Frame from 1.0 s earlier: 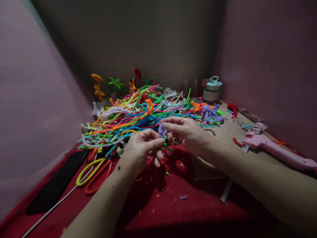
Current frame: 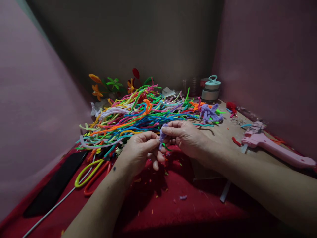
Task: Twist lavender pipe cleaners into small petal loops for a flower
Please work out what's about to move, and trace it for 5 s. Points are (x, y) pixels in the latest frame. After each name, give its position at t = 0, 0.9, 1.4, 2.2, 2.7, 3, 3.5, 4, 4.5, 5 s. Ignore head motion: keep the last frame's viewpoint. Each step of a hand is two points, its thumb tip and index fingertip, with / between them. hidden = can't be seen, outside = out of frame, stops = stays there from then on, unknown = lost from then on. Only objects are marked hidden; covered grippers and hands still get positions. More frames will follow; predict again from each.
lavender pipe cleaner petal loop: (162, 133) (162, 131) (161, 133) (159, 132) (156, 135) (155, 138) (159, 143) (158, 142) (161, 144) (161, 143)
left hand: (164, 140)/(163, 144) (164, 139)/(162, 146) (163, 140)/(161, 144) (157, 134)/(158, 130) (162, 137)/(161, 140) (162, 140)/(159, 143) (159, 143)/(159, 148) (159, 140)/(156, 143) (159, 145)/(159, 149) (161, 143)/(159, 147)
right hand: (162, 129)/(166, 132) (162, 130)/(166, 132) (161, 131)/(162, 131) (156, 138)/(163, 145) (157, 147)/(163, 152) (159, 148)/(164, 153) (162, 154)/(165, 156) (159, 148)/(162, 152) (162, 151)/(164, 155) (162, 149)/(166, 154)

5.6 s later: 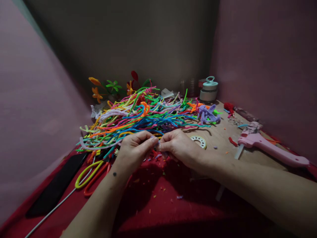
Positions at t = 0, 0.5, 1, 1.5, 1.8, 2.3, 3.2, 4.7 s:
lavender pipe cleaner petal loop: (158, 141) (157, 139) (156, 130) (155, 129) (157, 131) (157, 130) (157, 133) (162, 129)
left hand: (158, 140)/(156, 147) (156, 134)/(157, 140) (148, 115)/(151, 128) (156, 130)/(157, 133) (157, 133)/(159, 137) (157, 131)/(160, 134) (159, 131)/(161, 138) (163, 141)/(158, 148)
right hand: (160, 151)/(164, 154) (160, 146)/(163, 152) (157, 137)/(162, 142) (156, 136)/(158, 138) (158, 138)/(162, 145) (158, 136)/(161, 145) (160, 136)/(163, 145) (159, 130)/(160, 132)

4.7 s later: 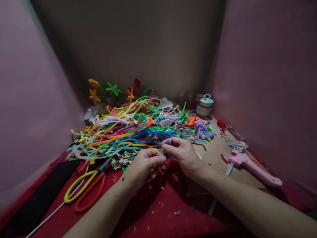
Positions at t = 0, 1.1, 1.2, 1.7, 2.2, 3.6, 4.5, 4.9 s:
lavender pipe cleaner petal loop: (166, 145) (204, 125) (205, 124) hidden hidden hidden hidden hidden
pile of multicolored pipe cleaners: (136, 128) (136, 128) (136, 128) (136, 128) (136, 128) (136, 128) (129, 127) (127, 129)
left hand: (166, 157)/(160, 163) (206, 128)/(202, 133) (204, 125)/(201, 131) (141, 131)/(140, 133) (141, 161)/(141, 157) (132, 145)/(133, 149) (132, 148)/(132, 138) (132, 154)/(136, 149)
right hand: (163, 147)/(164, 148) (158, 158)/(151, 159) (158, 157)/(153, 160) (164, 148)/(161, 154) (163, 145)/(162, 151) (181, 126)/(179, 127) (122, 143)/(116, 143) (142, 142)/(137, 145)

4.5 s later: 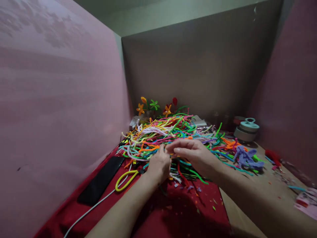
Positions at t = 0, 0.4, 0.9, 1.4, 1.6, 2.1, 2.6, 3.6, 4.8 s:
left hand: (169, 158)/(169, 148) (169, 163)/(171, 159) (170, 162)/(171, 159) (170, 159)/(172, 156) (169, 158)/(171, 155) (166, 161)/(169, 158) (167, 161)/(172, 155) (169, 164)/(171, 157) (167, 142)/(165, 143)
right hand: (174, 151)/(168, 150) (177, 153)/(173, 156) (175, 161)/(173, 163) (176, 167)/(173, 164) (175, 160)/(170, 159) (164, 137)/(163, 129) (167, 145)/(164, 141) (167, 118)/(169, 118) (207, 137)/(204, 138)

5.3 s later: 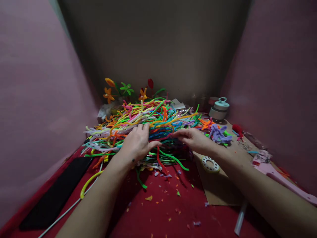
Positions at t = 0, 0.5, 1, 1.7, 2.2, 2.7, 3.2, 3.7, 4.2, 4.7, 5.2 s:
left hand: (160, 141)/(151, 127) (155, 136)/(149, 133) (161, 139)/(153, 128) (166, 147)/(165, 144) (158, 156)/(166, 146) (160, 154)/(167, 148) (159, 160)/(165, 157) (159, 162)/(163, 164) (158, 164)/(162, 167) (158, 162)/(167, 155) (159, 162)/(168, 154)
right hand: (179, 139)/(170, 138) (183, 136)/(177, 137) (193, 125)/(188, 121) (188, 126)/(183, 125) (186, 124)/(181, 124) (186, 148)/(181, 151) (185, 156)/(181, 160) (187, 163)/(182, 169) (190, 144)/(185, 147) (188, 143)/(187, 144) (188, 142)/(187, 144)

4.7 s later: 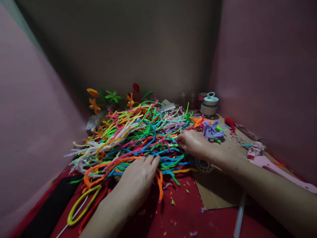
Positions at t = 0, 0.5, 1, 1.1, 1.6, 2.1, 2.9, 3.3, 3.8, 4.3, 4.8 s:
long lavender pipe cleaner: hidden hidden hidden hidden hidden hidden (186, 140) (191, 134) (195, 127) (205, 97) (142, 120)
left hand: (149, 172)/(159, 161) (150, 172)/(160, 160) (154, 164)/(158, 141) (154, 161)/(157, 141) (152, 160)/(157, 143) (152, 159)/(157, 144) (153, 162)/(158, 145) (170, 156)/(170, 139) (169, 153)/(169, 140) (167, 159)/(167, 140) (144, 162)/(148, 154)
right hand: (180, 145)/(180, 146) (179, 145)/(179, 147) (185, 133)/(182, 136) (185, 132)/(182, 136) (197, 141)/(197, 146) (197, 152)/(195, 155) (201, 141)/(198, 145) (209, 136)/(204, 139) (227, 129)/(223, 127) (251, 92)/(240, 98) (174, 122)/(173, 126)

